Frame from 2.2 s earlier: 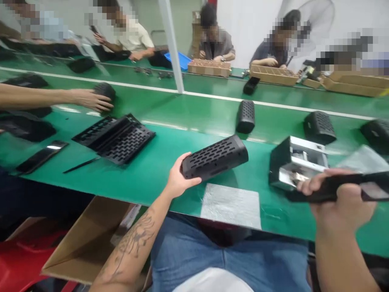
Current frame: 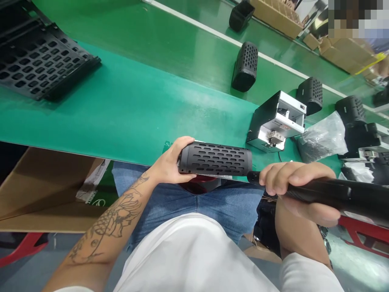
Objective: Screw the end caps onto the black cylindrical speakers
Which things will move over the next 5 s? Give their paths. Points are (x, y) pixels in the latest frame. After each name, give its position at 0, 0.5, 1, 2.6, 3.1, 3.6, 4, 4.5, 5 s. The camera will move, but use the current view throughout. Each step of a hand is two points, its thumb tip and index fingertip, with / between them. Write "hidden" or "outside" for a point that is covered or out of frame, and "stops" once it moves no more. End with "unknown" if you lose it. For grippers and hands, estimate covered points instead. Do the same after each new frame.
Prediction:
black electric screwdriver: (331, 191) (334, 131) hidden hidden hidden (237, 213) (200, 204) (200, 197) (366, 157)
left hand: (194, 174)/(195, 140) (195, 174)/(195, 142) (196, 175)/(195, 142) (198, 175)/(196, 143) (198, 175)/(196, 143) (199, 177)/(195, 144) (200, 178)/(195, 145) (200, 177)/(196, 147) (199, 182)/(179, 160)
right hand: (344, 215)/(297, 179) (340, 121)/(327, 123) unknown

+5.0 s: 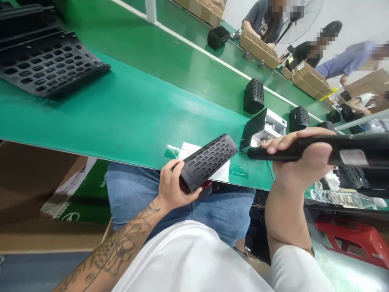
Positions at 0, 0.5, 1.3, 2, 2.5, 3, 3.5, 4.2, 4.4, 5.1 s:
black cylindrical speaker: (208, 162) (217, 166) (211, 158) (211, 158) (211, 158) stops
black electric screwdriver: (322, 150) (309, 146) (319, 174) (301, 168) (309, 161) (303, 143) (307, 145) (271, 164) (267, 167) (284, 163)
left hand: (199, 185)/(184, 161) (222, 202)/(234, 201) (225, 171)/(227, 144) (225, 172)/(228, 145) (226, 171)/(228, 145) (225, 171)/(228, 145) (211, 174)/(217, 146) (210, 175)/(219, 146) (210, 176)/(218, 146) (212, 173)/(218, 146)
right hand: (320, 143)/(303, 136) (309, 135)/(303, 139) (313, 182)/(293, 164) (284, 174)/(276, 164) (314, 158)/(297, 153) (300, 137)/(296, 141) (304, 136)/(298, 141) (261, 173)/(248, 158) (249, 177)/(244, 163) (274, 180)/(259, 159)

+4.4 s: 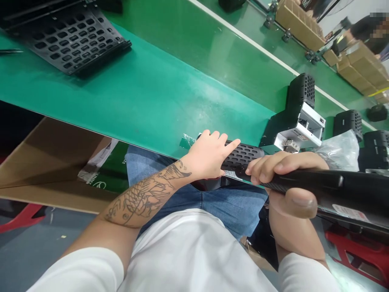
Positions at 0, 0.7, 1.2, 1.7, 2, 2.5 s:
black electric screwdriver: (325, 187) (351, 184) (355, 151) (347, 164) (329, 193) (274, 182)
left hand: (225, 171)/(237, 141) (227, 169)/(237, 141) (233, 168)/(242, 142) (211, 170)/(218, 137) (211, 169)/(219, 139) (214, 169)/(219, 141)
right hand: (291, 193)/(283, 173) (332, 205)/(304, 169) (354, 140)/(345, 144) unknown

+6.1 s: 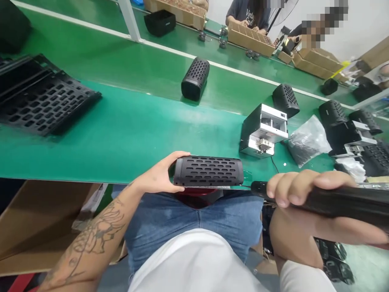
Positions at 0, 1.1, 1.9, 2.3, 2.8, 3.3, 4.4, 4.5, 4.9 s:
black cylindrical speaker: (208, 172) (205, 172) (200, 175) (201, 171) (199, 174) (176, 188) (180, 181) (185, 180) (187, 181)
black electric screwdriver: (337, 200) (294, 181) (288, 192) (313, 173) (311, 143) (270, 201) (290, 165) (311, 138) (306, 138)
right hand: outside/(318, 188) (286, 194)/(271, 177) (279, 210)/(263, 189) (333, 180)/(303, 160) (311, 134)/(302, 135) (274, 231)/(248, 187) (292, 160)/(279, 151) (306, 128)/(304, 127) (302, 131)/(300, 132)

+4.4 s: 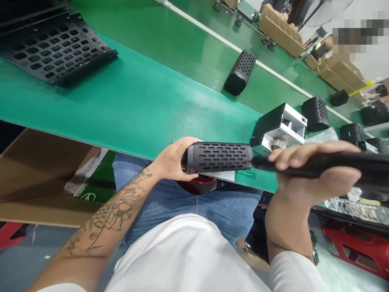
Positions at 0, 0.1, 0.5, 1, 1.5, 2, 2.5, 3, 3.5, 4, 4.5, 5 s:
black electric screwdriver: (331, 165) (342, 145) (330, 146) (287, 205) (242, 190) (239, 183) (307, 156) (333, 146) (366, 187) (332, 192) (315, 186) (326, 177)
left hand: (197, 172)/(201, 142) (196, 172)/(201, 141) (196, 172)/(201, 141) (198, 174)/(200, 142) (200, 175)/(201, 143) (200, 175)/(201, 143) (200, 175)/(199, 144) (215, 211)/(222, 201) (228, 177)/(243, 148) (231, 175)/(242, 148) stops
right hand: (339, 160)/(318, 150) (340, 134)/(338, 132) (327, 139)/(325, 139) (290, 250)/(264, 188) (203, 205)/(207, 180) (202, 204)/(201, 177) unknown

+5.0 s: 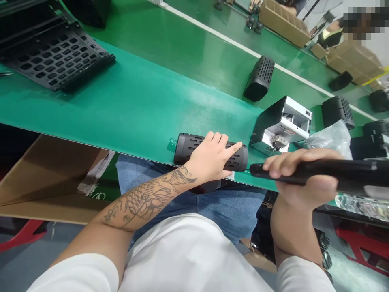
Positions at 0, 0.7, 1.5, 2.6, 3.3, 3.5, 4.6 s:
black electric screwdriver: (325, 173) (353, 157) (273, 172) (336, 142) (279, 201) (234, 184) (232, 179)
left hand: (232, 171)/(240, 143) (215, 170)/(226, 138) (215, 171)/(226, 140) (219, 167)/(228, 141) (196, 170)/(197, 136) (196, 171)/(197, 138) (196, 171)/(197, 140)
right hand: (319, 176)/(303, 158) (354, 144)/(345, 142) (242, 186)/(243, 165) (326, 130)/(323, 134) (278, 227)/(254, 179) (200, 201)/(203, 169) (191, 200)/(203, 166)

